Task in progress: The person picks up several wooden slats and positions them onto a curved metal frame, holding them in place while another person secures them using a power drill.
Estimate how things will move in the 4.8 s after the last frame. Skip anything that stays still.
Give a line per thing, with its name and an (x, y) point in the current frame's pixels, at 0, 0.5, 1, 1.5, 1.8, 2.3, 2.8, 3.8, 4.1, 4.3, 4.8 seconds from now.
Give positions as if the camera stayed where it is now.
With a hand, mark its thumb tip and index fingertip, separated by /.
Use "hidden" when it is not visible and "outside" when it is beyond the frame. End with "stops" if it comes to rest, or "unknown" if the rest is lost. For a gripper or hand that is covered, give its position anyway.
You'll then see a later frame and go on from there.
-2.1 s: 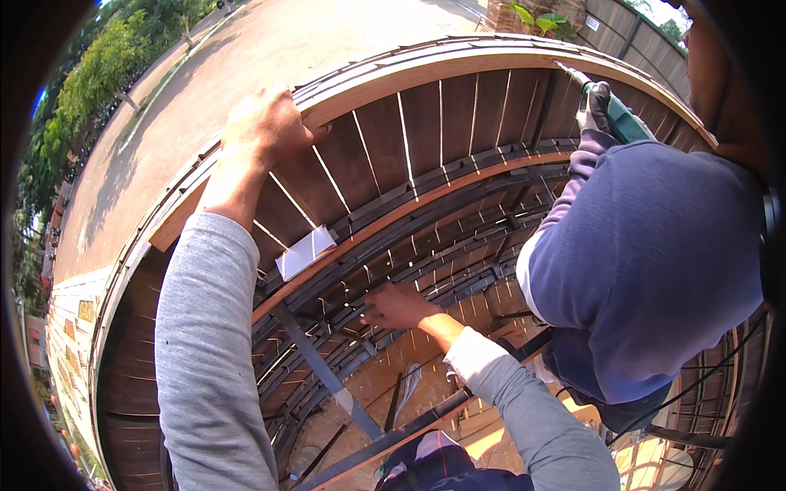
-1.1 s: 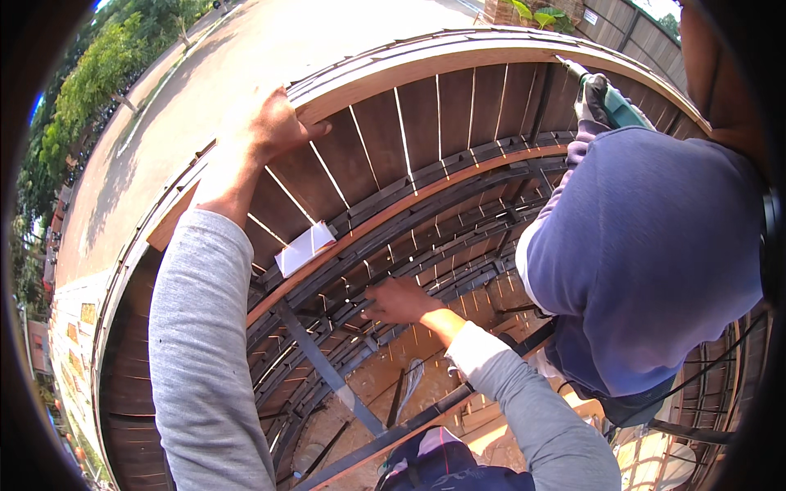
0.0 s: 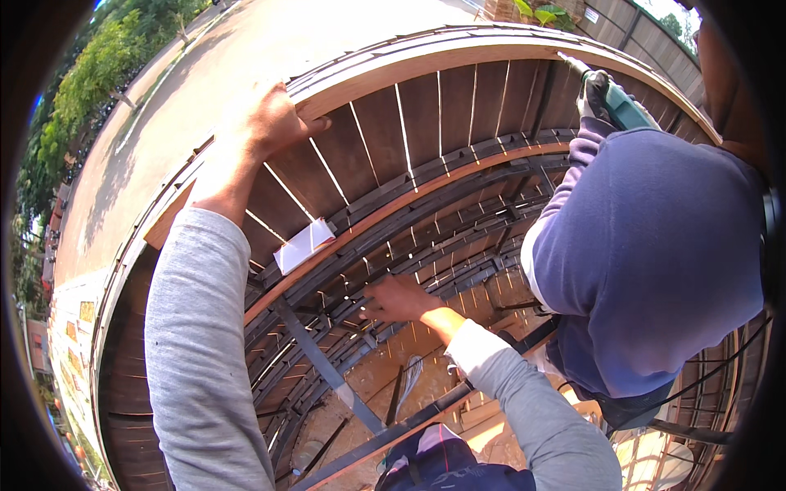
long light-brown wooden slat: (465, 55) (465, 53) (465, 53) (465, 53) (468, 53) (464, 54) (462, 51) (466, 68) (471, 58) (505, 44) (564, 48)
right hand: (365, 317)/(374, 300) (365, 316)/(374, 299) (365, 316)/(372, 298) (364, 318)/(373, 301) (363, 319)/(374, 302) (363, 321)/(375, 303) (365, 320)/(376, 303) (397, 349)/(410, 333) (436, 371)/(443, 351) (471, 354)/(488, 335) (466, 328)/(477, 331)

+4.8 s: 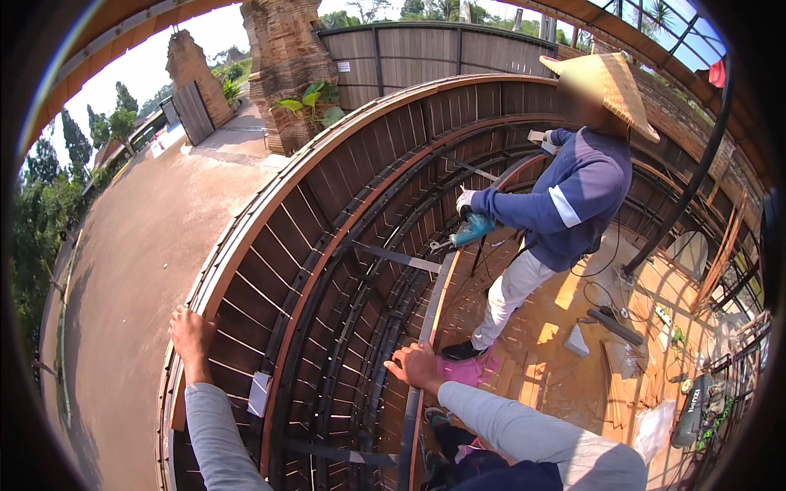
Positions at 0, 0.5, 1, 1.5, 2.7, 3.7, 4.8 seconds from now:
long light-brown wooden slat: (298, 171) (309, 160) (288, 178) (280, 196) stops
left hand: (211, 318)/(182, 312) (210, 317)/(179, 310) (219, 322)/(181, 310) (206, 373)/(158, 348) (208, 362)/(166, 349) (201, 361)/(173, 348) (184, 335)/(168, 330)
right hand: (386, 365)/(397, 361) (383, 364)/(397, 361) (385, 360)/(397, 359) (394, 343)/(403, 342) (394, 340)/(402, 339) (396, 339)/(405, 336) (565, 476)/(565, 480)

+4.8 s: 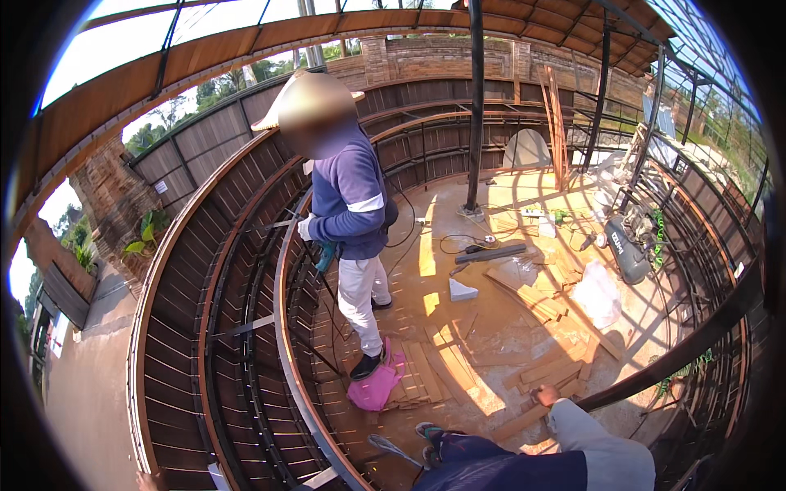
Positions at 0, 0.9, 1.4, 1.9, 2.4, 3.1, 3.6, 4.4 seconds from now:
left hand: (153, 467)/(143, 471) (155, 476)/(151, 473) outside outside unknown
right hand: (529, 392)/(536, 394) (492, 407)/(496, 407) (493, 424)/(497, 425) (456, 397)/(460, 396) (462, 415)/(465, 413) (498, 404)/(499, 403) (501, 405)/(502, 404) (508, 402)/(511, 402)

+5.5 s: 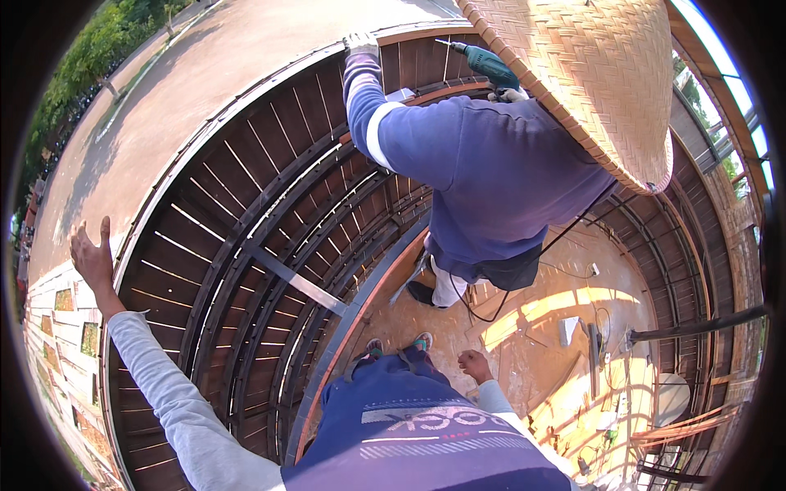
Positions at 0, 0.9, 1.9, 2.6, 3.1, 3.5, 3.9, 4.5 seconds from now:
left hand: (105, 220)/(80, 223) (114, 236)/(116, 220) (120, 234)/(119, 230) (108, 243)/(108, 247) (122, 235)/(121, 254) (122, 236)/(120, 256) (118, 237)/(119, 262) (129, 212)/(131, 239)
right hand: (457, 355)/(458, 355) (442, 365)/(445, 365) (448, 374)/(450, 376) (443, 371)/(445, 373) (454, 372)/(455, 375) (452, 372)/(452, 375) (449, 352)/(451, 356) (382, 289)/(394, 265)

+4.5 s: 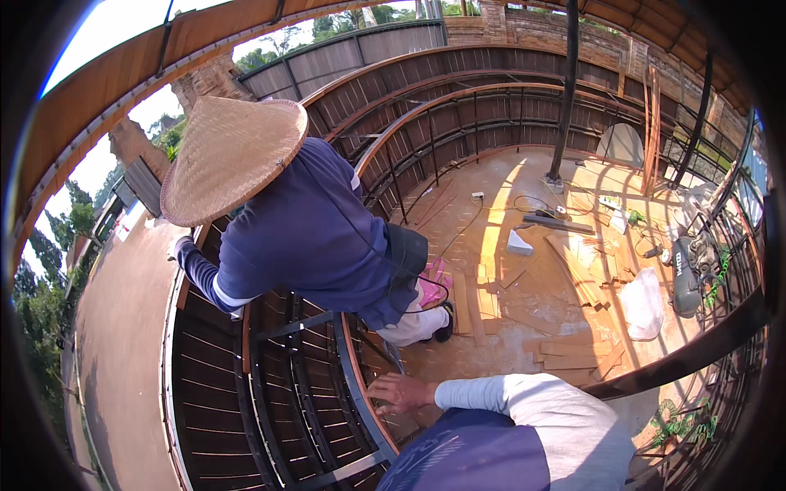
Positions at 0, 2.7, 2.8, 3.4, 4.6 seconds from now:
left hand: outside outside outside outside (560, 476)/outside
right hand: (380, 415)/(366, 395) (378, 446)/(371, 430) (378, 446)/(370, 430) (379, 441)/(369, 428) (362, 438)/(352, 422)

